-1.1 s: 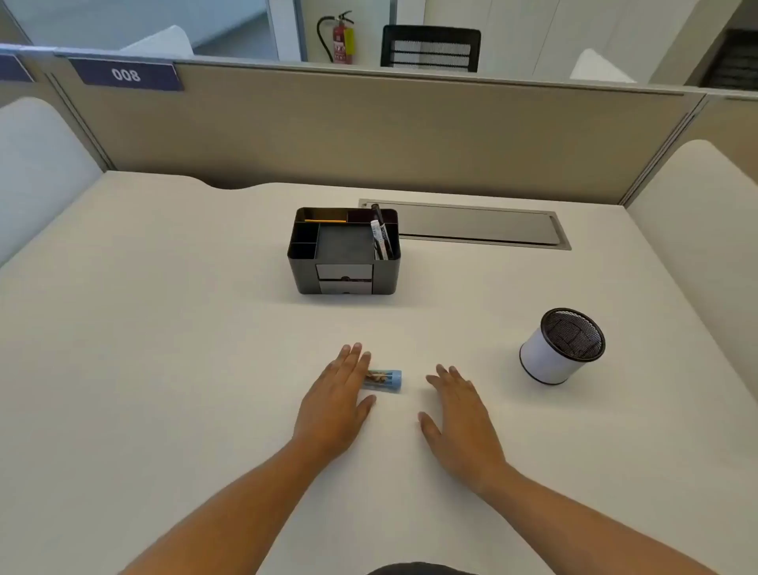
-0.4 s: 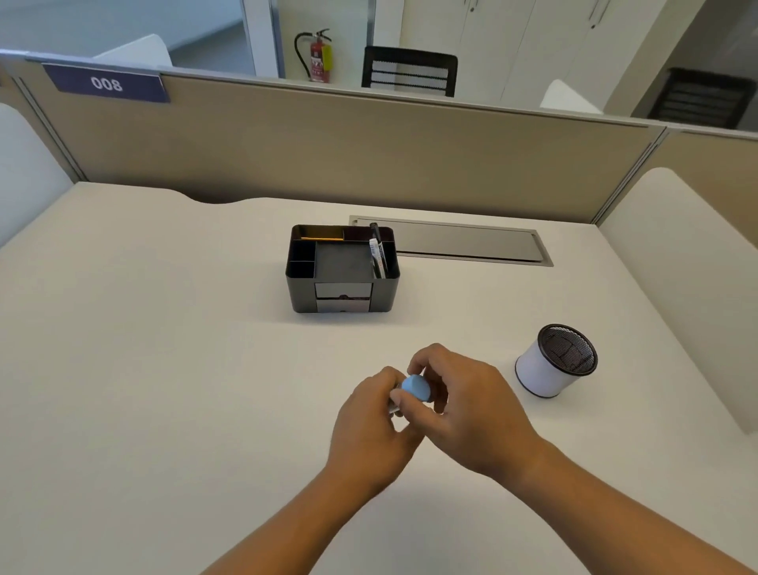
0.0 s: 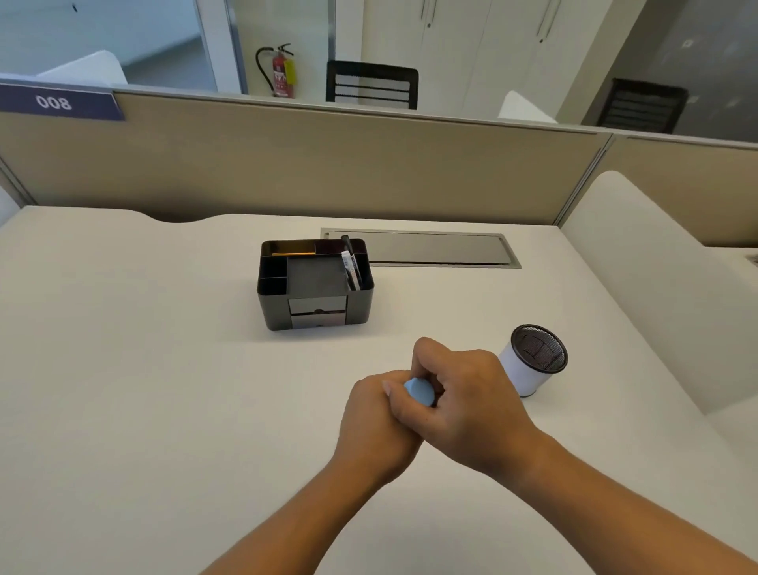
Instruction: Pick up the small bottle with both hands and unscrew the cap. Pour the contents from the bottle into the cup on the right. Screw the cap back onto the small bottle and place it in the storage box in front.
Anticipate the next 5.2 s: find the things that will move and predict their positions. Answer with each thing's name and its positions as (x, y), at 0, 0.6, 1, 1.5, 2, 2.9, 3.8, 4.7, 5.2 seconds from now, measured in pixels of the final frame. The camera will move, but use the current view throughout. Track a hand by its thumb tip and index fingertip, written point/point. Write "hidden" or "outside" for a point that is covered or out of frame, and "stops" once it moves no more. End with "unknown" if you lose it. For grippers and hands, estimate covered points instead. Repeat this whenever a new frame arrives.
small clear bottle: hidden hidden hidden (451, 374) (462, 349) (533, 334) (541, 332) (536, 332) (452, 359)
light blue bottle cap: (419, 391) (472, 373) (483, 382) (471, 352) (491, 428) (485, 435) (485, 436) (486, 425) (492, 377)
left hand: (422, 401)/(428, 415) (456, 389)/(457, 406) (479, 403)/(478, 417) (472, 384)/(464, 392) (451, 359)/(459, 360) (534, 334)/(536, 325) (541, 346)/(533, 341) (534, 339)/(542, 324) (449, 370)/(452, 349)
right hand: (389, 381)/(426, 386) (449, 368)/(478, 372) (464, 368)/(500, 384) (460, 352)/(470, 352) (490, 400)/(493, 432) (486, 408)/(489, 430) (486, 408)/(489, 431) (487, 405)/(486, 413) (491, 387)/(488, 367)

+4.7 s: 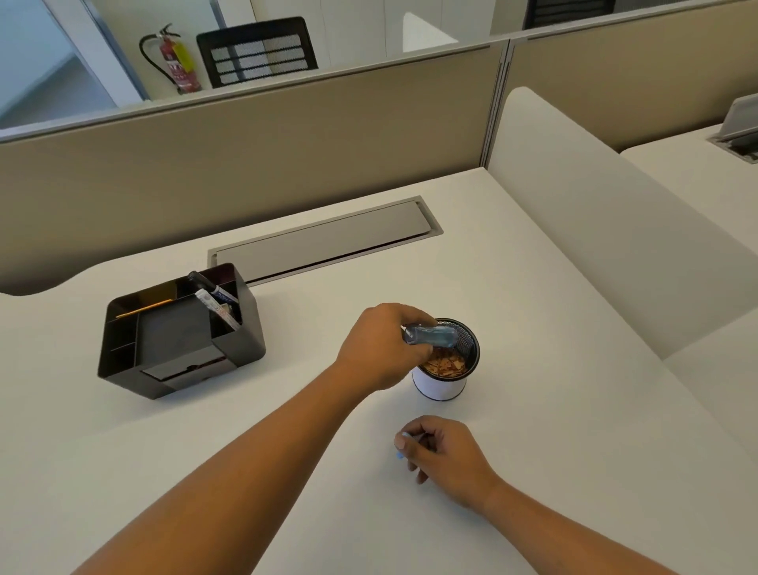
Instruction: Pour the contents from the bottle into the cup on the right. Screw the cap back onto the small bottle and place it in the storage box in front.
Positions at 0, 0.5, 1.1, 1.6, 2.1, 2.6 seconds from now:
small clear bottle: (429, 337) (309, 416) (261, 483) (268, 493) (260, 486) (168, 393)
light blue bottle cap: (402, 454) (374, 417) (293, 470) (301, 478) (293, 474) (201, 375)
left hand: (428, 346)/(436, 323) (311, 430)/(305, 406) (258, 498)/(256, 469) (265, 505)/(270, 469) (259, 496)/(264, 453) (168, 402)/(167, 375)
right hand: (393, 435)/(396, 442) (372, 431)/(361, 410) (295, 487)/(280, 458) (310, 491)/(285, 468) (298, 488)/(276, 461) (364, 501)/(344, 494)

